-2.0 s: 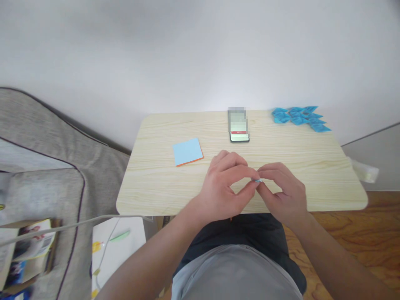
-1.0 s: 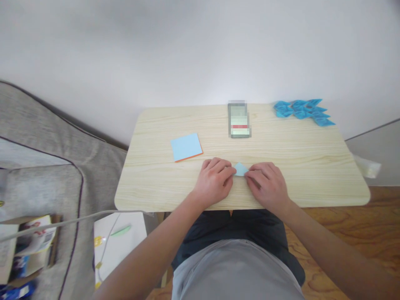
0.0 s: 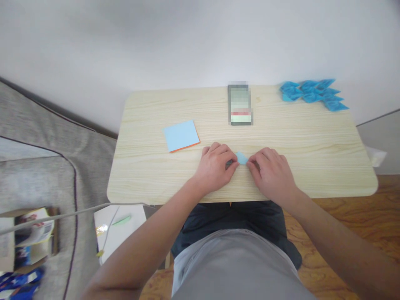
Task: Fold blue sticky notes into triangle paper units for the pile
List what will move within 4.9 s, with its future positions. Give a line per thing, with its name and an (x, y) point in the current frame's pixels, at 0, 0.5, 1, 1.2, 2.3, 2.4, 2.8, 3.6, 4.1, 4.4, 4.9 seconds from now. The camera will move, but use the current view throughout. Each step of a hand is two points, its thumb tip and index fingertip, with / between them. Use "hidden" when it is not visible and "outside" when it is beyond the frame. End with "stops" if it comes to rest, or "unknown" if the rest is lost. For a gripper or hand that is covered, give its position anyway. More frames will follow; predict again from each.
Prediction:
folded light blue sticky note: (241, 159) (241, 159) (240, 158) (239, 158) (238, 159) (238, 159) (238, 158) (240, 160) (242, 161) (241, 156) (237, 125)
left hand: (237, 163)/(235, 163) (235, 162)/(234, 162) (235, 162)/(231, 162) (232, 162)/(229, 163) (225, 160)/(232, 159) (225, 161)/(232, 160) (233, 164)/(231, 161) (233, 164)/(235, 154) (231, 164)/(240, 155) (235, 159)/(241, 157) (241, 123)/(241, 111)
right hand: (250, 164)/(252, 164) (250, 162)/(253, 164) (250, 162)/(255, 164) (249, 162)/(255, 164) (246, 164)/(250, 162) (242, 164)/(247, 161) (240, 162)/(245, 162) (253, 162)/(251, 156) (256, 163)/(252, 156) (251, 157)/(247, 151) (244, 113)/(244, 121)

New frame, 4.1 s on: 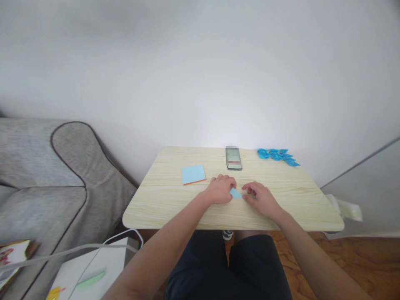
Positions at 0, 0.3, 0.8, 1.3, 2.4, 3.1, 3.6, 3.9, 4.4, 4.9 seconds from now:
folded light blue sticky note: (236, 194) (235, 189) (232, 167) (230, 169) (230, 167) (231, 167) (233, 167) (236, 168) (237, 170) (233, 170)
left hand: (229, 195)/(235, 189) (231, 191)/(236, 189) (234, 165)/(234, 160) (232, 165)/(231, 166) (228, 162)/(233, 163) (225, 160)/(232, 162) (228, 160)/(233, 163) (232, 163)/(234, 162) (234, 166)/(236, 164) (230, 164)/(231, 168)
right hand: (247, 196)/(243, 190) (242, 190)/(240, 186) (235, 161)/(236, 166) (233, 165)/(232, 160) (233, 168)/(234, 163) (235, 169)/(237, 165) (235, 167)/(236, 165) (236, 165)/(236, 164) (233, 168)/(235, 166) (234, 168)/(232, 170)

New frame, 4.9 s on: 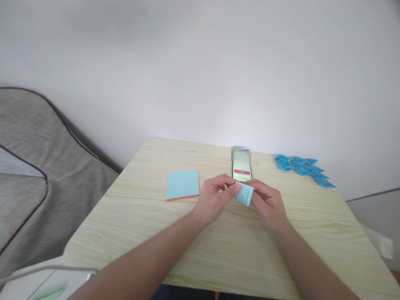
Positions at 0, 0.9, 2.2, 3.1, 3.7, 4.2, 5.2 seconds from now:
folded light blue sticky note: (244, 193) (239, 193) (243, 186) stops
left hand: (242, 186)/(242, 189) (239, 185)/(236, 188) (240, 186)/(238, 191) (238, 184)/(233, 192) (237, 184)/(233, 188) (243, 188)/(237, 188) (239, 191)/(238, 194)

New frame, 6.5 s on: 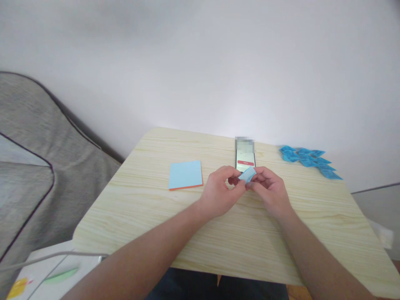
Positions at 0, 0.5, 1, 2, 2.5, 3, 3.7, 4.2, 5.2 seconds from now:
folded light blue sticky note: (248, 175) (248, 177) (252, 182) (246, 185) (247, 188) (245, 183) (245, 179) (254, 189) (241, 223)
left hand: (243, 183)/(242, 183) (244, 184)/(244, 187) (242, 183)/(248, 180) (244, 182)/(246, 178) (244, 182)/(247, 181) (244, 184)/(247, 179) (244, 177)/(245, 178) (249, 190)/(251, 190) (228, 238)/(242, 228)
right hand: (247, 185)/(249, 176) (249, 183)/(249, 171) (249, 182)/(251, 177) (249, 181)/(252, 175) (249, 181)/(251, 176) (248, 183)/(248, 177) (249, 183)/(248, 184) (260, 196)/(261, 201) (248, 232)/(241, 220)

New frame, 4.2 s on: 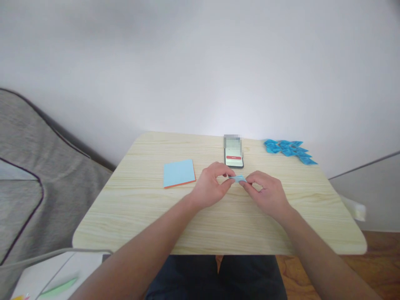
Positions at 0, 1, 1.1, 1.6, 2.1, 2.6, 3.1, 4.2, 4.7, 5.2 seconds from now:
folded light blue sticky note: (239, 178) (230, 209) (230, 208) (230, 210) (230, 209) (234, 210) stops
left hand: (235, 179)/(236, 179) (220, 222)/(231, 213) (219, 223)/(230, 215) (219, 219)/(228, 212) (219, 216)/(227, 210) (228, 215)/(232, 210) (229, 216)/(230, 215) (226, 207)/(225, 208) (227, 206)/(232, 203) (227, 206)/(236, 202)
right hand: (244, 184)/(246, 188) (237, 216)/(230, 207) (236, 214)/(231, 207) (235, 214)/(227, 203) (235, 215)/(228, 204) (243, 217)/(234, 202) (241, 215)/(235, 204) (240, 203)/(244, 208) (242, 203)/(242, 204) (247, 206)/(242, 201)

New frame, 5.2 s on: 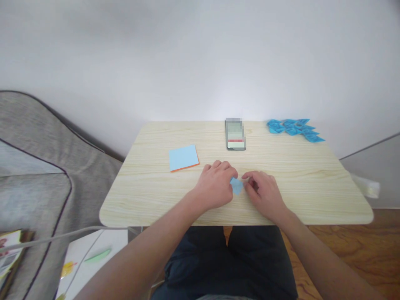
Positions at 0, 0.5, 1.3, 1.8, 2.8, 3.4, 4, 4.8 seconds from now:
folded light blue sticky note: (236, 186) (249, 176) (237, 181) (237, 180) (238, 181) (234, 182) (231, 173) (230, 145)
left hand: (229, 184)/(237, 180) (243, 178)/(240, 177) (232, 185)/(232, 185) (232, 182)/(229, 183) (230, 181)/(235, 180) (232, 188)/(234, 181) (228, 174)/(231, 175) (227, 149)/(230, 148)
right hand: (249, 184)/(244, 180) (248, 180)/(247, 180) (246, 186)/(243, 185) (244, 182)/(247, 184) (247, 183)/(241, 182) (238, 183)/(240, 180) (237, 176)/(234, 176) (234, 142)/(230, 139)

